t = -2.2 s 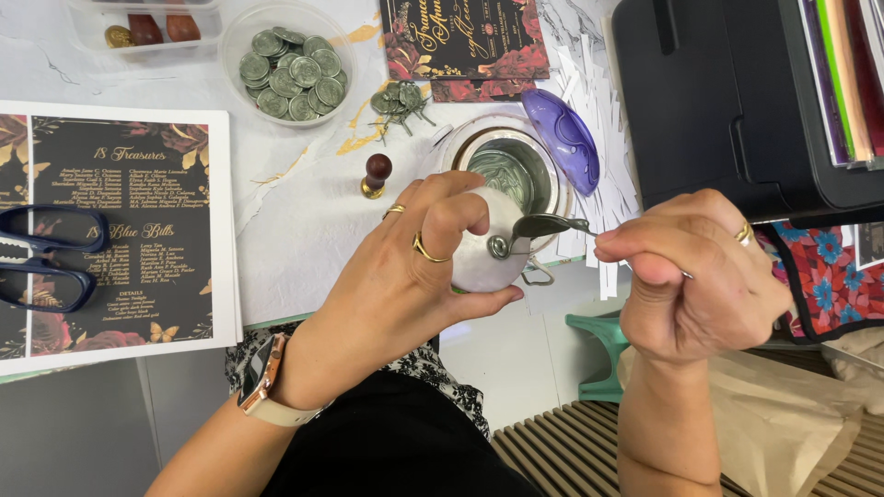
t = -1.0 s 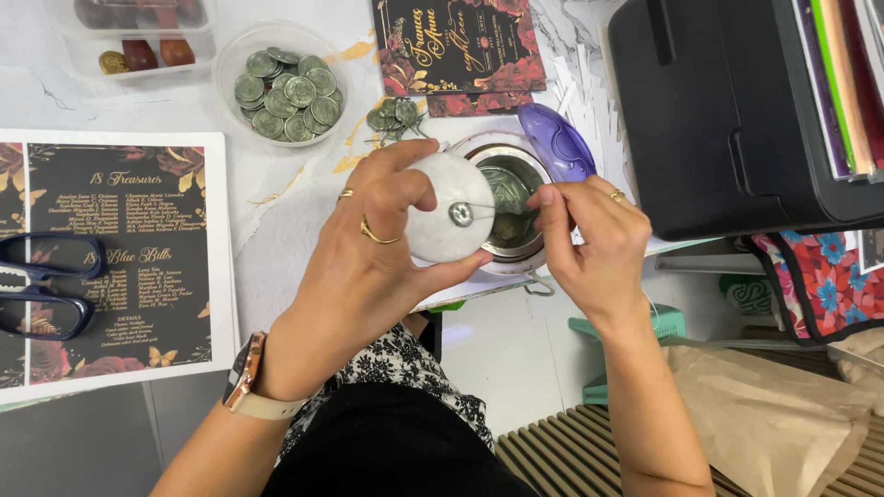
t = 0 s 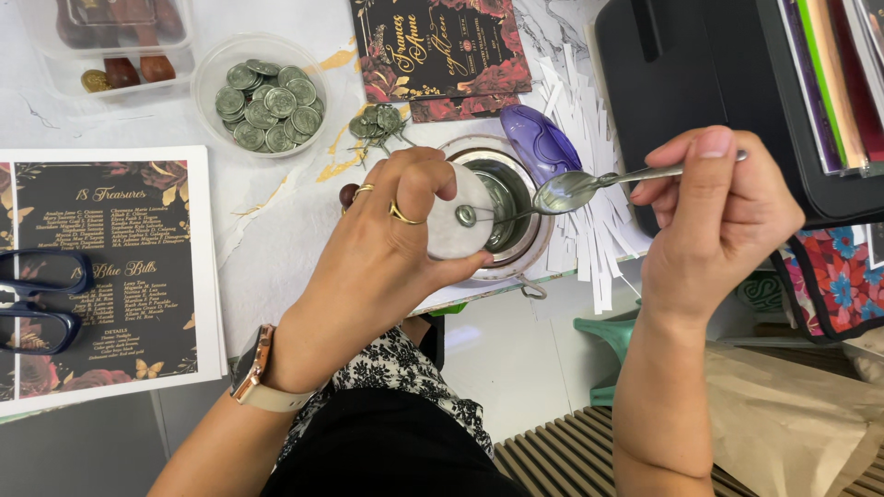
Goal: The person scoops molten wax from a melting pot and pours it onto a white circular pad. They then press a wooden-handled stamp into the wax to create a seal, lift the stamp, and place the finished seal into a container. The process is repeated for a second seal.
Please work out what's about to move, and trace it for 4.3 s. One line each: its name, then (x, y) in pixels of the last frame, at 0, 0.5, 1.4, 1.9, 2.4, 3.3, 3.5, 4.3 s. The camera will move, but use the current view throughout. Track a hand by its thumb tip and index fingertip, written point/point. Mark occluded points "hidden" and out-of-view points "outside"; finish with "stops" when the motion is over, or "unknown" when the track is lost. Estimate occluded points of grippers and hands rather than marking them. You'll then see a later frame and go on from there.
white circular pad: (453, 213) (464, 214) (454, 240) (445, 246) (443, 260) (433, 265) stops
metal spoon: (615, 179) (633, 168) (532, 219) (544, 245) (544, 228) (500, 252) (506, 255) (499, 250)
green wax seal: (466, 215) (475, 217) (466, 245) (463, 250) (463, 264) (450, 271) stops
left hand: (484, 254)/(435, 203) (489, 257)/(456, 195) (487, 291)/(435, 224) (486, 297)/(418, 235) (483, 310)/(424, 252) (475, 317)/(410, 251) (475, 316)/(407, 253) (472, 321)/(407, 258)
right hand: (721, 131)/(658, 161) (767, 115)/(688, 149) (606, 201)/(563, 214) (623, 230)/(585, 242) (616, 205)/(580, 221) (562, 235)/(537, 249) (569, 235)/(547, 253) (550, 253)/(526, 247)

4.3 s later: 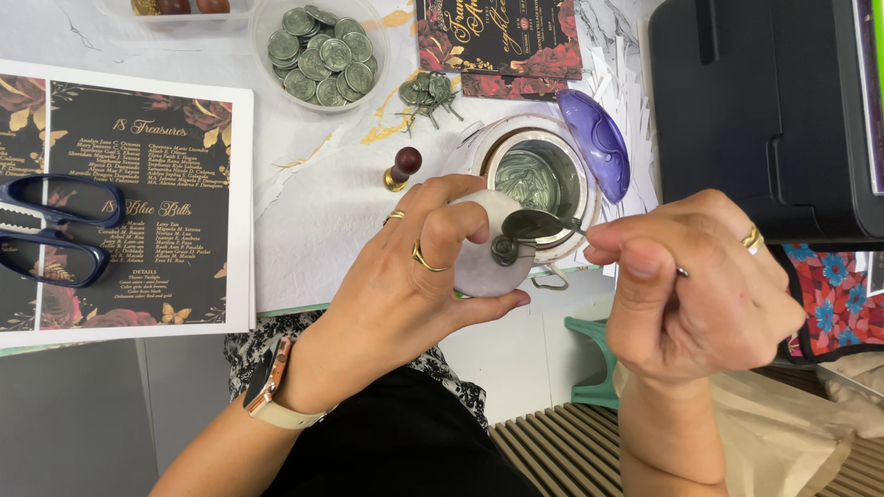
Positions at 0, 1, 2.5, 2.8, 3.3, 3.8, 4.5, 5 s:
white circular pad: (488, 244) (403, 204) (342, 204) (340, 203) (340, 199) stops
metal spoon: (583, 228) (552, 188) hidden hidden hidden hidden hidden hidden
wax melting pot with purple lid: (532, 184) (532, 184) (523, 192) (526, 190) (533, 186) (539, 184) (549, 173) (549, 173)
green wax seal: (504, 250) (418, 211) (351, 204) (348, 202) (346, 201) (345, 201) (341, 198) (342, 194)
left hand: (519, 301)/(472, 229) (442, 256)/(370, 215) (375, 243)/(320, 193) (376, 238)/(318, 193) (377, 238)/(320, 190) (376, 239)/(318, 192) (361, 231)/(327, 179) (371, 229)/(327, 180)
right hand: (650, 234)/(604, 229) (591, 189)/(565, 188) (569, 175)/(543, 163) (571, 170)/(544, 160) (570, 167)/(548, 153) (571, 165)/(549, 153) (406, 205)/(429, 143) (396, 182)/(425, 133)

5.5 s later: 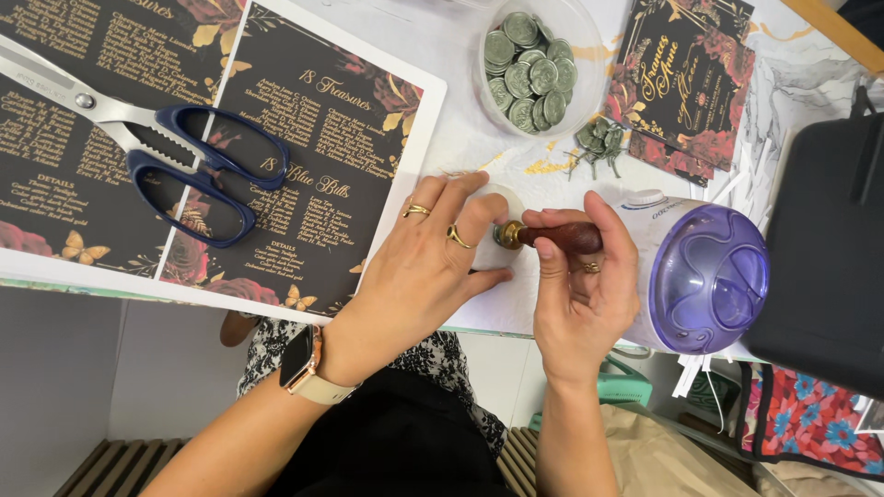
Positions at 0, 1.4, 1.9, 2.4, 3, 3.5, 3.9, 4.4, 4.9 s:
wooden-handled brass stamp: (552, 236) (538, 231) (537, 234) (535, 235) (529, 237) (529, 237) (525, 259) stops
left hand: (506, 271)/(497, 210) (501, 270)/(498, 208) (502, 268)/(496, 208) (502, 268)/(496, 208) (497, 269)/(491, 219) (484, 274)/(499, 207) (482, 277)/(496, 241) (480, 275)/(498, 231) (477, 276)/(498, 231)
right hand: (549, 237)/(591, 200) (532, 232)/(570, 194) (529, 233)/(570, 194) (526, 234)/(570, 196) (592, 267)/(654, 203) (586, 282)/(580, 234) (533, 276)/(535, 246) (541, 265)/(540, 241) (542, 262)/(537, 239)

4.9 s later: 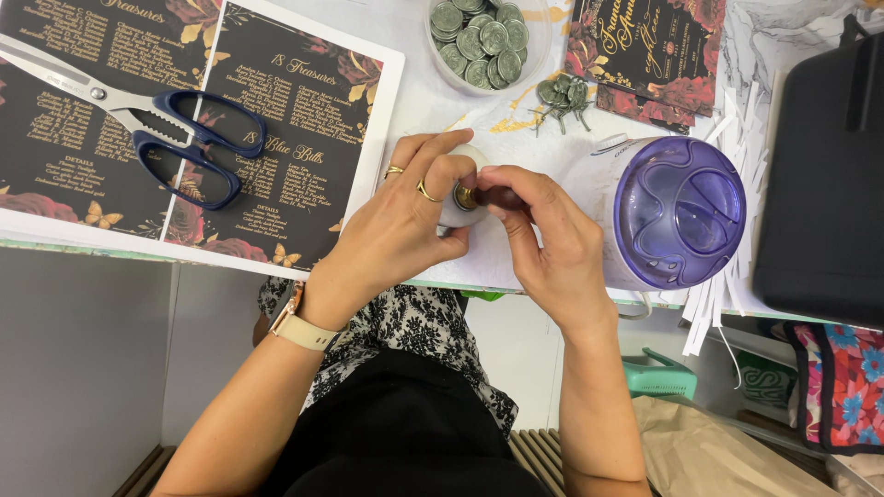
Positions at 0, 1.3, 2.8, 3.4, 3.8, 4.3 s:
wooden-handled brass stamp: (489, 197) (563, 222) (690, 214) (621, 218) (599, 261) (509, 216)
green wax seal: (464, 196) (517, 221) (619, 204) (548, 225) (548, 248) (483, 212)
left hand: (456, 231)/(465, 181) (497, 250)/(467, 156) (579, 146)/(641, 89) (562, 240)/(547, 130) (550, 130)/(681, 51) (502, 125)/(608, 57)
right hand: (503, 200)/(491, 174) (556, 227)/(613, 197) (687, 214)/(775, 195) (623, 221)/(698, 181) (594, 270)/(655, 248) (507, 221)/(531, 198)

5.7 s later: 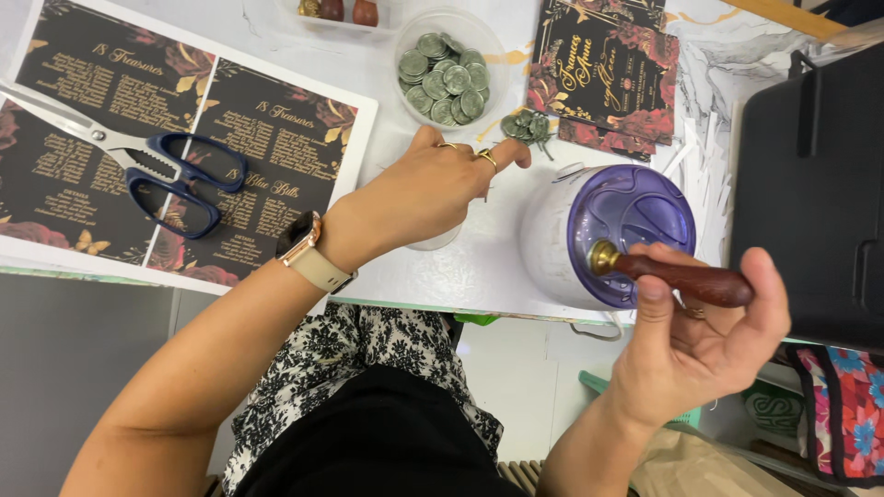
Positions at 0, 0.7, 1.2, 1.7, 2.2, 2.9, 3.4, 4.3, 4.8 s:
wooden-handled brass stamp: (670, 273) (666, 278) (540, 240) (488, 214) (484, 223) (488, 228) (490, 224) (483, 236) (486, 246)
green wax seal: (597, 258) (594, 261) (492, 240) (458, 199) (452, 206) (456, 210) (456, 203) (452, 213) (454, 219)
left hand: (431, 189)/(521, 164) (484, 172)/(558, 147) (411, 106)/(454, 80) (424, 217)/(411, 145) (420, 230)/(406, 146) (425, 238)/(410, 174) (424, 211)/(415, 156) (415, 212)/(405, 150) (415, 226)/(408, 167)
right hand: (656, 275)/(755, 261) (649, 280)/(740, 264) (532, 251)/(581, 213) (481, 224)/(518, 205) (478, 232)/(518, 216) (477, 237)/(512, 221) (481, 242)/(513, 223) (481, 247)/(500, 241) (483, 254)/(502, 256)

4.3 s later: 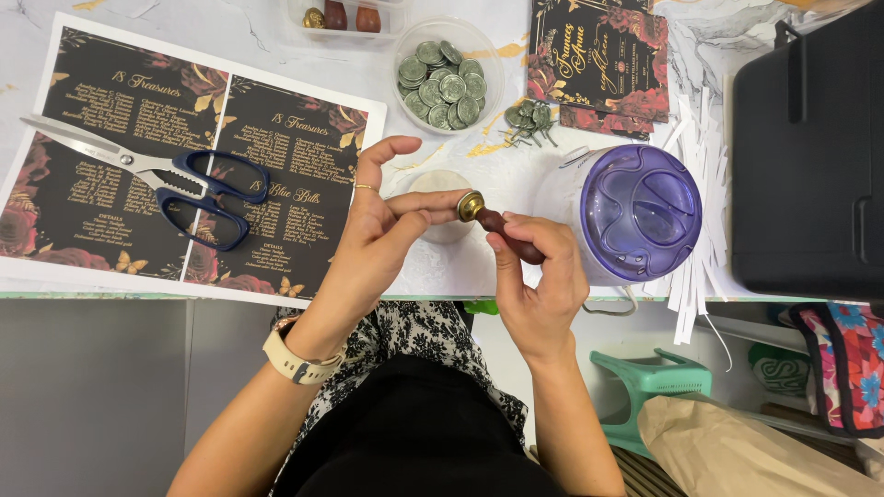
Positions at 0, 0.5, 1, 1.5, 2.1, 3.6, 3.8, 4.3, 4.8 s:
wooden-handled brass stamp: (499, 225) (502, 234) (484, 210) (473, 208) (479, 207) (483, 216) stops
green wax seal: (467, 206) (469, 211) (455, 190) (447, 187) (451, 182) (453, 190) stops
right hand: (497, 236)/(515, 228) (499, 242)/(519, 242) (490, 223)/(500, 214) (473, 213)/(486, 200) (475, 209)/(490, 206) (472, 215)/(496, 214) (471, 214)/(497, 215) (476, 214)/(503, 211) (473, 214)/(496, 214)

